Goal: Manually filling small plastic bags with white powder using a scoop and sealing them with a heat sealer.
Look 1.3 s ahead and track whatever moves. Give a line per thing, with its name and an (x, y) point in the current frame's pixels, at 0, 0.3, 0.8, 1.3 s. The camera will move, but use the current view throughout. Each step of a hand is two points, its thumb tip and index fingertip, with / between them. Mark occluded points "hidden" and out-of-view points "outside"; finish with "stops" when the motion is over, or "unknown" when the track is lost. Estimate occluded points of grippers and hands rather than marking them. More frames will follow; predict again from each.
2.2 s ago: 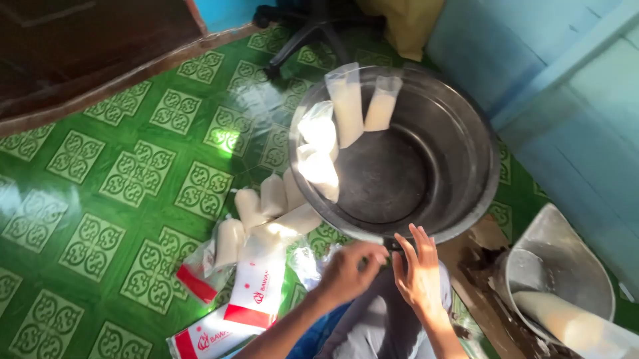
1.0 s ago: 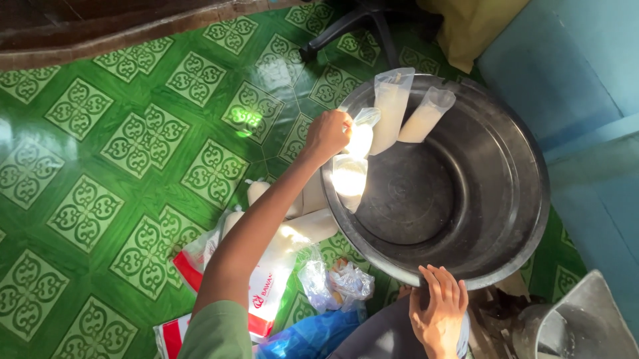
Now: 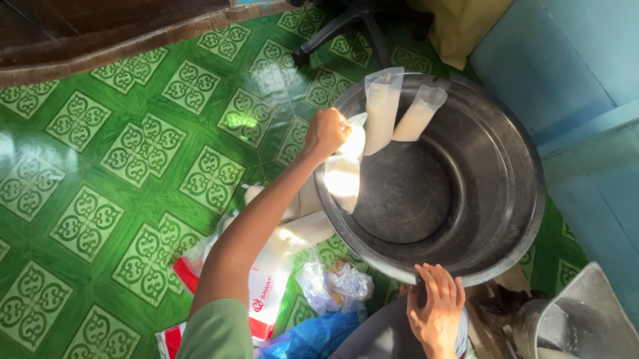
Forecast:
left hand: (347, 129)/(345, 126) (344, 138)/(339, 128) (323, 134)/(326, 136) (338, 130)/(344, 116)

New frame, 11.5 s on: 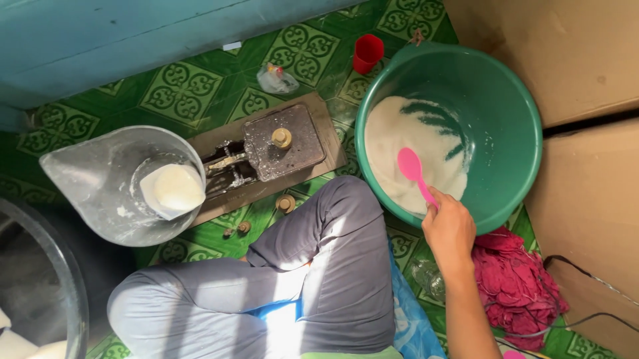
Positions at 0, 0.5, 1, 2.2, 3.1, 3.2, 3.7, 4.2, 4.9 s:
pink plastic scoop: (414, 172) (399, 160) (386, 179) (386, 179) (386, 179) (386, 179) (386, 179) (386, 179) hidden
small clear bag of white powder: (174, 189) (174, 189) (174, 189) (154, 207) (144, 212) (145, 212) (86, 256) outside outside
right hand: (431, 208)/(427, 191) (408, 176)/(404, 164) (359, 183)/(362, 162) (136, 195)/(128, 187) (133, 194)/(124, 187) (137, 191)/(130, 185) (15, 258)/(6, 252) outside outside

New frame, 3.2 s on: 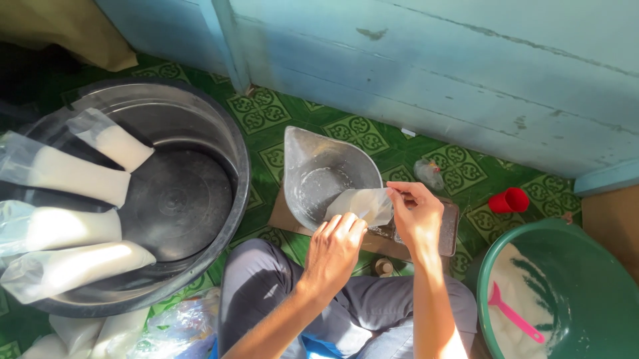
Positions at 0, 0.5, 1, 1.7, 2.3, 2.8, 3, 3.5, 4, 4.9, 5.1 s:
small clear bag of white powder: (361, 205) (344, 210) (264, 281) (107, 277) (134, 263) (150, 267) (151, 268) (131, 283) (124, 291) stops
left hand: (362, 231)/(361, 230) (335, 258)/(314, 240) (238, 305)/(226, 310) (58, 289)/(70, 288) (109, 265)/(120, 264) (128, 275)/(135, 278) (129, 276)/(135, 278) (126, 288)/(120, 265) outside outside outside
right hand: (391, 194)/(389, 187) (356, 189)/(354, 183) (259, 261)/(261, 255) (230, 325)/(224, 326) (257, 340)/(248, 331) (259, 335)/(251, 327) (255, 336)/(247, 327) (247, 344)/(237, 335) stops

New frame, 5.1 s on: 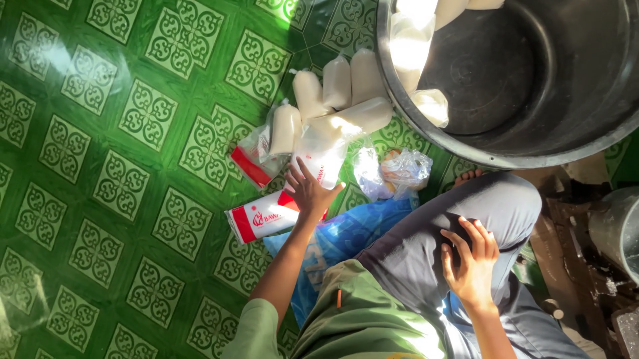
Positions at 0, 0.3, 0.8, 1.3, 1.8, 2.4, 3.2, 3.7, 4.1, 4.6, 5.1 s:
red and white pack of plastic bags: (318, 166) (321, 165) (307, 176) (291, 182) (304, 183) (300, 215) (390, 275) (403, 281) (397, 266) (390, 267) (378, 280)
left hand: (340, 185)/(297, 158) (333, 186)/(297, 154) (309, 207)/(276, 157) (280, 211)/(261, 169) (308, 205)/(280, 164) (315, 210)/(283, 198) (377, 269)/(365, 245) (390, 278)/(378, 244) (385, 266)/(371, 222) (379, 266)/(365, 225) (367, 270)/(361, 240)
right hand: (444, 247)/(445, 231) (445, 248)/(447, 231) (442, 247)/(445, 230) (443, 248)/(446, 229) (443, 248)/(444, 229) (433, 250)/(439, 230) (406, 284)/(409, 265) (392, 280)/(392, 266) (406, 270)/(403, 253) (413, 271)/(408, 268) (403, 290)/(393, 264)

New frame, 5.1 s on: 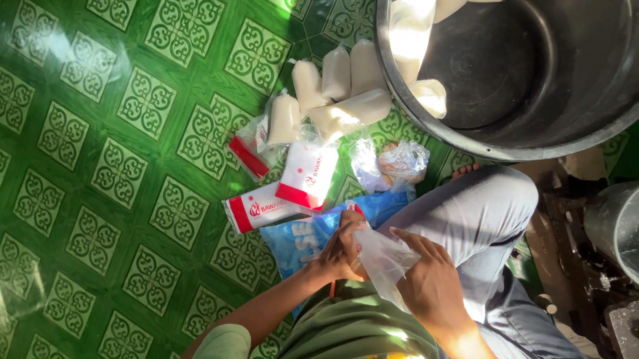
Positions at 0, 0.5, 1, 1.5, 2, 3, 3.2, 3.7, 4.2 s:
red and white pack of plastic bags: (382, 259) (389, 256) (378, 243) (375, 244) (371, 238) (377, 247) (378, 246) (378, 237) (390, 235)
left hand: (368, 257)/(364, 225) (372, 236)/(375, 216) (380, 247)/(364, 207) (370, 245)/(354, 212) (379, 240)/(354, 206) (378, 248)/(364, 211) (383, 250)/(368, 209) (384, 243)/(367, 203) (400, 252)/(373, 197)
right hand: (403, 277)/(394, 250) (411, 266)/(397, 242) (393, 250)/(403, 253) (401, 251)/(402, 243) (391, 246)/(394, 235) (399, 251)/(398, 247) (399, 248)/(401, 241) (399, 245)/(405, 243) (408, 239)/(413, 242)

